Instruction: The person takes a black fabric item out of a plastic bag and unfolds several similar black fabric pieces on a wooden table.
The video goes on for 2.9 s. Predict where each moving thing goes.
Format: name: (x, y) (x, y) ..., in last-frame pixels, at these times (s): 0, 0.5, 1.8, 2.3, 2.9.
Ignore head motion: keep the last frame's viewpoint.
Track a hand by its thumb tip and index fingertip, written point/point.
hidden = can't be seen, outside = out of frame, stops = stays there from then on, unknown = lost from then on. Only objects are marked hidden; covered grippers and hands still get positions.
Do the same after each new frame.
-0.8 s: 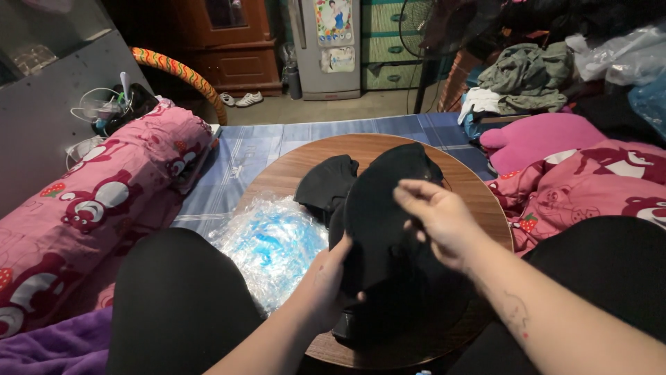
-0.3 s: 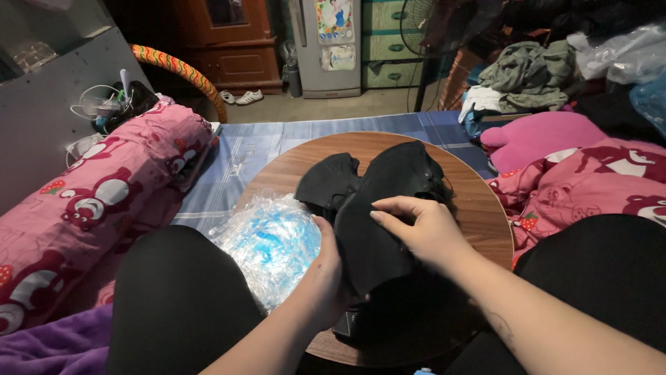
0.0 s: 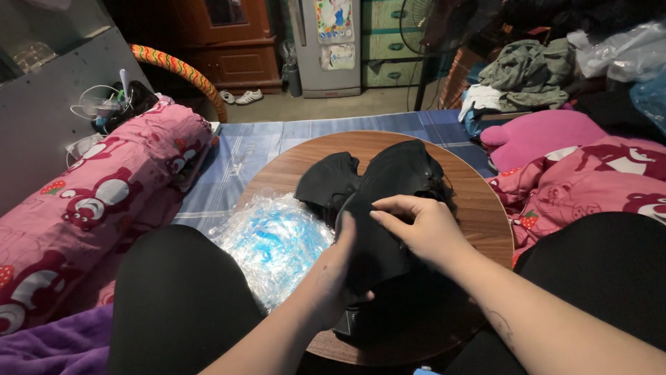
black fabric piece: (375, 246) (370, 243) (351, 226) (374, 244) (382, 238)
left hand: (346, 212)/(387, 232) (371, 230)/(377, 242) (333, 200)/(343, 230) (377, 221)/(374, 249) (281, 271)/(282, 271)
right hand: (375, 216)/(373, 209) (371, 221)/(366, 207) (398, 234)/(391, 210) (370, 221)/(372, 209) (383, 206)/(384, 223)

